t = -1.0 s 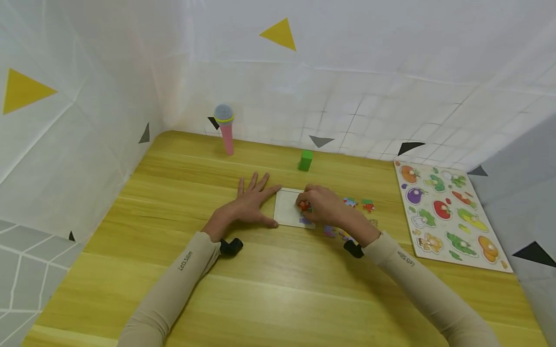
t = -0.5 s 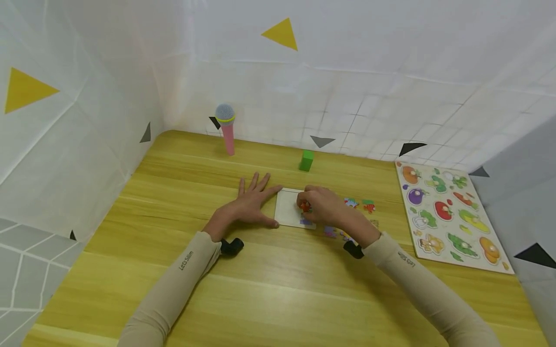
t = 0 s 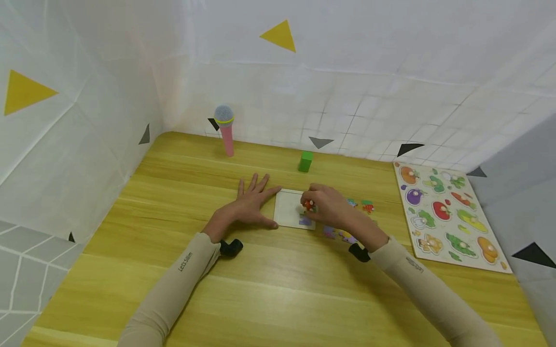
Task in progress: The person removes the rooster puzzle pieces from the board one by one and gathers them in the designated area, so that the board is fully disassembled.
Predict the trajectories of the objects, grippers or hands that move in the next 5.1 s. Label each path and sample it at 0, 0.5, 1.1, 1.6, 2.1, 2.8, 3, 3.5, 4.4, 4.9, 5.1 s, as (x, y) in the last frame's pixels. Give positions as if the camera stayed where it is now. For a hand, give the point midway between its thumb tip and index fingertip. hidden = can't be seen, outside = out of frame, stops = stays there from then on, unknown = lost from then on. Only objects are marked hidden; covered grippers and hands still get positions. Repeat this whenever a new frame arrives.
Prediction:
red-orange jigsaw piece: (308, 205) (322, 208) (341, 208) (350, 211) (363, 213) (370, 218) (370, 219) (370, 221) hidden hidden hidden
right hand: (310, 211) (323, 215) (341, 214) (353, 219) (364, 220) (372, 223) (372, 225) (372, 225) (351, 222) (337, 218) (332, 217)

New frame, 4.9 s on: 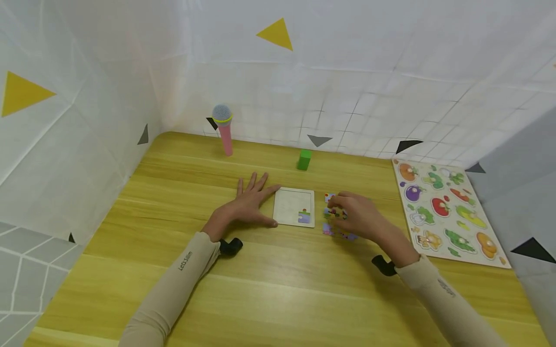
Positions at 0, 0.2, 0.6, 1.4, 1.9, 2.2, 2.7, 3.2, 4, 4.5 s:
purple and green jigsaw piece: (304, 217) (304, 217) (304, 217) (304, 217) (304, 216) (305, 216) (305, 217) (317, 217) (334, 221) (349, 225)
right hand: (336, 216) (331, 215) (322, 214) (307, 218) (305, 218) (305, 219) (307, 219) (319, 221) (334, 225) (351, 229)

